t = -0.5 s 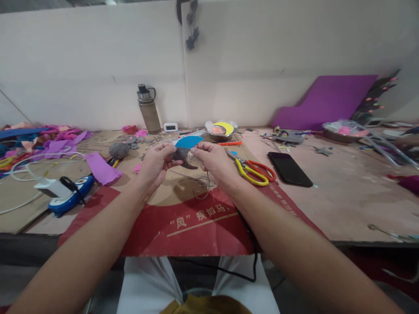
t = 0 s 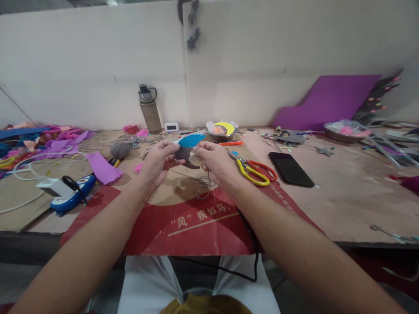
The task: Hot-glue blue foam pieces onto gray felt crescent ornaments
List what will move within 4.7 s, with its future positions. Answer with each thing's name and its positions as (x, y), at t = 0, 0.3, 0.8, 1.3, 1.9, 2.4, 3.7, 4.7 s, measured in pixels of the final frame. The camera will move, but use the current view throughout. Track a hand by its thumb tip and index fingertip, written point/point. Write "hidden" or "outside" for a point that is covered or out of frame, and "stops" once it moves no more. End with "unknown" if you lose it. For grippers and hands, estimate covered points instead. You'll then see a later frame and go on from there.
gray yarn strand: (205, 183) (205, 183) (205, 184) (205, 184) (204, 184) (205, 184) (195, 180) (197, 180)
left hand: (180, 146)/(174, 146) (184, 149)/(179, 150) (181, 148)/(182, 149) (185, 151)/(182, 151) (186, 153)/(182, 150) (185, 150)/(184, 151) (190, 148)/(189, 151) (190, 156)/(190, 149)
right hand: (193, 148)/(196, 151) (191, 149)/(195, 152) (191, 150)/(196, 153) (191, 149)/(197, 153) (189, 150)/(196, 155) (189, 150)/(195, 155) (193, 155)/(190, 157) (192, 156)/(189, 157)

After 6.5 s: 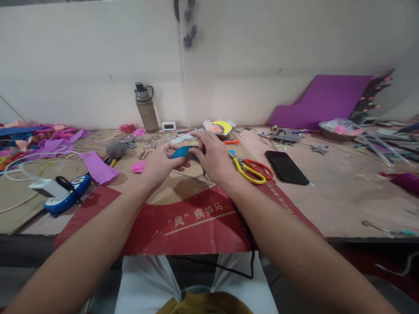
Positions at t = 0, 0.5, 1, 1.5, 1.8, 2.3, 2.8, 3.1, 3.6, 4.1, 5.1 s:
blue crescent partly wrapped in gray yarn: (185, 152) (190, 155) (193, 155) (189, 156) (188, 156) (189, 154) (185, 153) (181, 150) (182, 150) (182, 150) (161, 139)
gray yarn strand: (201, 180) (205, 182) (208, 183) (205, 181) (206, 180) (206, 181) (206, 180) (205, 180) (205, 179) (204, 180) (186, 170)
left hand: (191, 159)/(181, 152) (188, 157)/(185, 157) (191, 160)/(190, 153) (187, 155)/(186, 156) (188, 156)/(186, 155) (188, 154)/(183, 161) (190, 152)/(188, 154) (185, 149)/(183, 151) (186, 150)/(184, 151) (185, 149)/(184, 150) (169, 140)/(166, 143)
right hand: (193, 148)/(189, 138) (194, 149)/(196, 153) (195, 149)/(199, 153) (197, 135)/(196, 144) (191, 147)/(191, 147) (192, 149)/(198, 153) (192, 148)/(194, 154) (191, 149)/(189, 149) (193, 146)/(194, 151) (192, 147)/(190, 149) (185, 156)/(183, 162)

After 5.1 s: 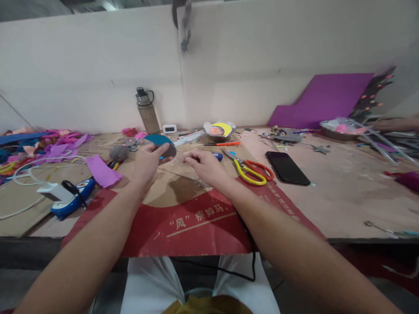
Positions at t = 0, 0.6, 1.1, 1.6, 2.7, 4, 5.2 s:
blue hot glue gun: (217, 157) (217, 157) (209, 156) (209, 149) (196, 141) hidden (219, 153)
gray yarn strand: (187, 173) (176, 163) (179, 169) (176, 170) (179, 171) (178, 172) (185, 175)
left hand: (170, 144)/(167, 146) (161, 141)/(157, 145) (161, 141)/(157, 146) (159, 142)/(155, 148) (165, 142)/(161, 147) (163, 141)/(160, 146) (165, 144)/(162, 147)
right hand: (185, 159)/(184, 165) (187, 164)/(186, 171) (209, 171)/(215, 165) (217, 163)/(216, 154) (197, 159)/(194, 154) unknown

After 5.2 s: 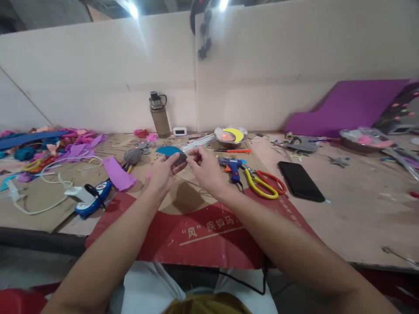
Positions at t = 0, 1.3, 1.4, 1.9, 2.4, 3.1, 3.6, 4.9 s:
blue crescent partly wrapped in gray yarn: (174, 153) (179, 158) (180, 158) (182, 157) (183, 158) (182, 157) (182, 157) (180, 152)
gray yarn strand: (199, 185) (204, 186) (204, 186) (206, 186) (207, 186) (208, 187) (208, 187) (201, 185)
left hand: (180, 153)/(176, 155) (185, 159)/(182, 159) (185, 159)/(182, 160) (186, 159)/(184, 160) (187, 160)/(185, 161) (186, 160)/(183, 160) (187, 160)/(182, 161) (185, 153)/(179, 156)

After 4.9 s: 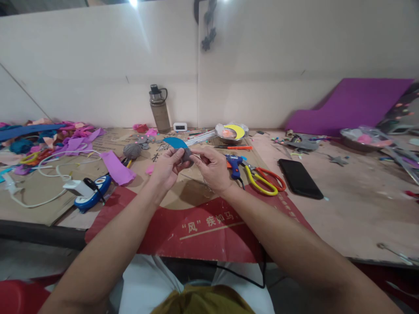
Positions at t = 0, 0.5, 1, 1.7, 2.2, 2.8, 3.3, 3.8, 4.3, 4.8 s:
blue crescent partly wrapped in gray yarn: (181, 147) (184, 147) (188, 141) (190, 144) (193, 146) (193, 148) (170, 143) (137, 133) (125, 131) (123, 131)
gray yarn strand: (202, 181) (198, 180) (200, 180) (203, 181) (201, 180) (201, 180) (182, 168) (190, 156) (197, 171) (187, 189)
left hand: (186, 148)/(179, 151) (186, 149)/(184, 152) (191, 153)/(190, 148) (196, 156)/(188, 151) (191, 151)/(191, 149) (189, 149)/(187, 153) (163, 142)/(164, 143) (133, 136)/(133, 139) (121, 137)/(120, 140) (119, 137)/(119, 141)
right hand: (192, 157)/(189, 153) (189, 158)/(183, 154) (193, 153)/(188, 152) (195, 150)/(196, 151) (193, 152)/(191, 151) (193, 153)/(193, 154) (187, 167)/(184, 173) (233, 154)/(225, 162) (323, 195)/(274, 132) (268, 226)/(243, 230)

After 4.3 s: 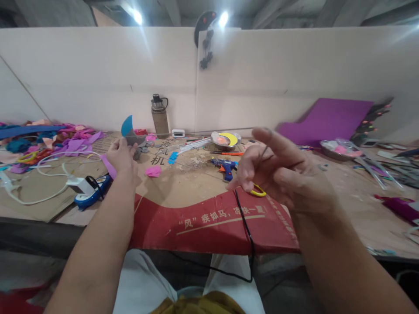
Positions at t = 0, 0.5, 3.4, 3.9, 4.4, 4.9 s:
blue crescent partly wrapped in gray yarn: (130, 133) (127, 134) (99, 131) (100, 132) (99, 133) (102, 135)
gray yarn strand: (196, 161) (187, 180) hidden hidden hidden hidden
left hand: (125, 139)/(124, 142) (123, 139)/(123, 143) (98, 137)/(96, 147) (100, 138)/(99, 148) (100, 140)/(99, 147) (102, 143)/(101, 147)
right hand: (279, 173)/(252, 133) (250, 205)/(233, 214) unknown

